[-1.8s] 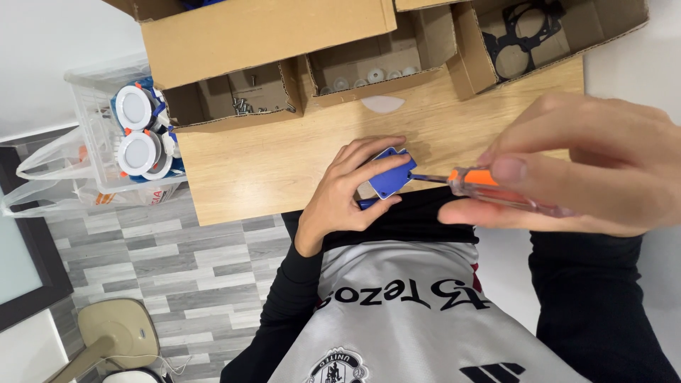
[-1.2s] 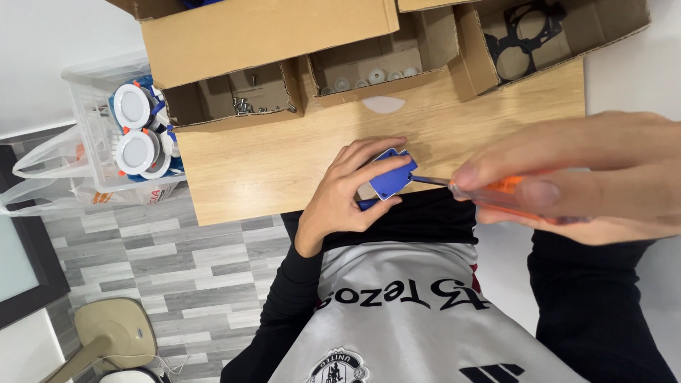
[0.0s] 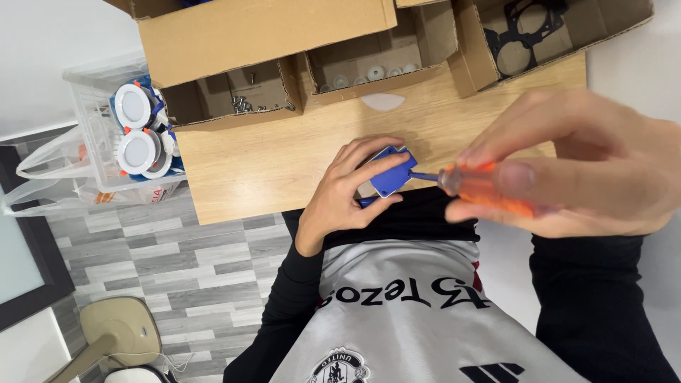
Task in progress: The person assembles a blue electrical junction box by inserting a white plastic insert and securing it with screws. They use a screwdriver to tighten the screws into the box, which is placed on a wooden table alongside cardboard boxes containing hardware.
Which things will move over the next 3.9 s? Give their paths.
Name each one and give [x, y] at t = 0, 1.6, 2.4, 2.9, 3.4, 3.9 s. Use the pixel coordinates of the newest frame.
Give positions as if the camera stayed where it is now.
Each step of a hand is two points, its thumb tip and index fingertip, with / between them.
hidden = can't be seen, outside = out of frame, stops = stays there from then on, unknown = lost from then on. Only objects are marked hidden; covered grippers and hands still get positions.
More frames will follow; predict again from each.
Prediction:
blue and white junction box: [389, 172] [393, 162] [375, 166] [384, 183] stops
orange-handled screwdriver: [473, 185] [455, 105] [377, 97] [511, 156] [531, 178] [533, 168]
small silver screw: hidden [291, 102] [235, 89] [299, 160] [325, 185] [329, 179]
left hand: [405, 195]/[406, 158] [407, 188]/[390, 145] [383, 201]/[358, 143] [303, 173]/[282, 144] [338, 183]/[328, 172] [332, 175]/[332, 172]
right hand: [505, 179]/[474, 181] [525, 132]/[494, 83] [421, 105]/[455, 75] [619, 187]/[619, 142] [640, 206]/outside [650, 198]/[609, 155]

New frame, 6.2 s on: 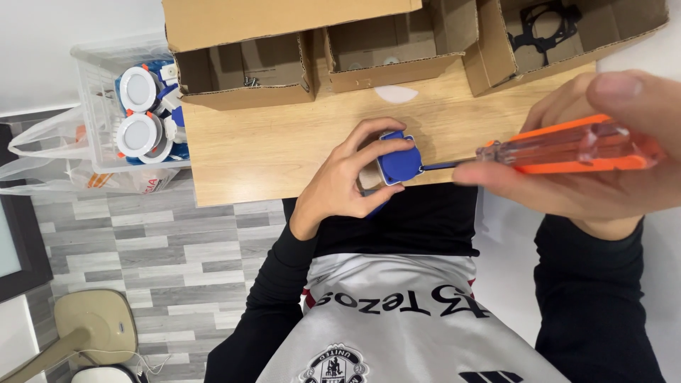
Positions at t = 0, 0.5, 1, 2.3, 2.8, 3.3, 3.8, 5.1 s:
orange-handled screwdriver: [516, 154] [512, 162] [519, 154] [519, 158] [522, 162] [520, 157] [524, 164] [512, 177]
right hand: [526, 111]/[482, 139] [524, 188]/[515, 140] [540, 185]/[550, 107] [511, 184]/[540, 124] [544, 177]/[551, 123] [492, 175]/[573, 108] [565, 164]/[547, 125] [572, 156]/[497, 167]

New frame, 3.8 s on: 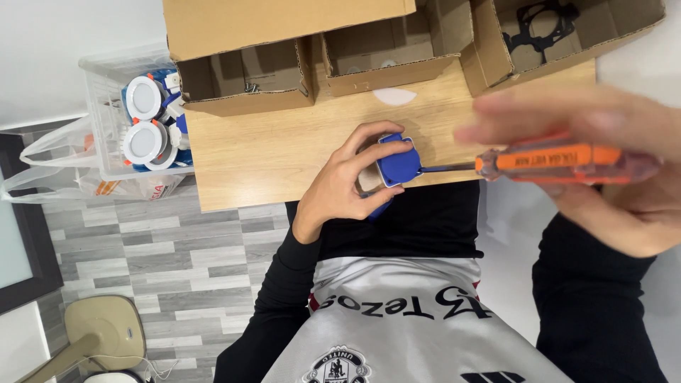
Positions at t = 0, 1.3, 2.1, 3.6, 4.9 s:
blue and white junction box: [397, 162] [398, 163] [393, 164] [398, 136] [401, 140]
orange-handled screwdriver: [513, 164] [505, 178] [557, 174] [326, 66] [447, 6]
small silver screw: hidden hidden [403, 142] hidden [387, 125]
small silver screw: [421, 169] [421, 170] [412, 171] hidden [416, 116]
left hand: [404, 185]/[410, 145] [404, 185]/[409, 146] [402, 185]/[405, 147] [392, 154]/[397, 124] [277, 82]/[258, 62]
right hand: [555, 163]/[533, 125] [562, 155]/[490, 168] [605, 180]/[582, 158] [348, 77]/[356, 53] outside

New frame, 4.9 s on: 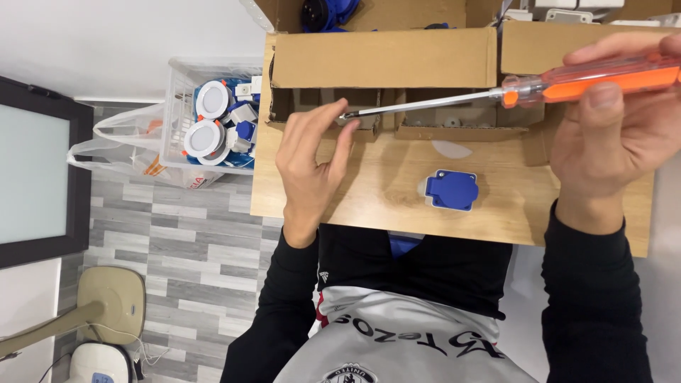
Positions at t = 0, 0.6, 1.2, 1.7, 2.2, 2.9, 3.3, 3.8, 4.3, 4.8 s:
blue and white junction box: [450, 190] [450, 190] [449, 197] [446, 208] stops
orange-handled screwdriver: [521, 91] [571, 148] [612, 216] [595, 206] [584, 208] [592, 223] [582, 224] [587, 219] [579, 213] [577, 226]
small silver screw: [343, 117] [380, 157] [467, 230] [479, 222] [484, 225] stops
left hand: [353, 122]/[344, 104] [380, 157]/[381, 147] [457, 231]/[476, 194] [444, 221]/[468, 193] [452, 225]/[468, 195] stops
right hand: [607, 82]/[658, 39] [675, 158]/[649, 122] outside/[663, 170] [635, 207]/outside [574, 214]/outside [614, 232]/outside [562, 230]/outside [592, 218]/outside [541, 220]/[673, 171] [535, 226]/[642, 177]

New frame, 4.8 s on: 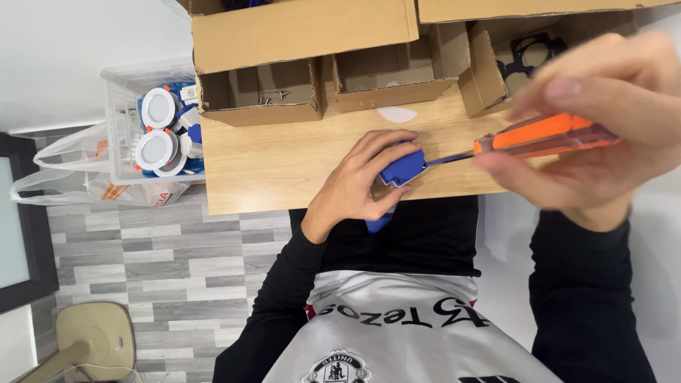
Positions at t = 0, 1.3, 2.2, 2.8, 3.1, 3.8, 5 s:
orange-handled screwdriver: [505, 143] [502, 140] [502, 139] [495, 143] [499, 139] [491, 135] [376, 56]
right hand: [472, 154]/[550, 77] [530, 153]/[554, 70] [520, 152]/[535, 78] [461, 158]/[520, 92] [488, 155]/[527, 72] [465, 144]/[521, 66] [417, 63]/[404, 30]

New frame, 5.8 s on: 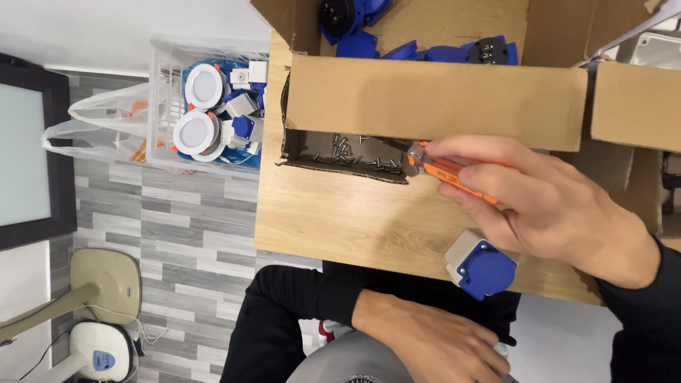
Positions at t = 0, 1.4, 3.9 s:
orange-handled screwdriver: [431, 163] outside outside
small silver screw: [363, 138] [529, 9] [646, 330]
right hand: [457, 188]/[467, 188] outside outside

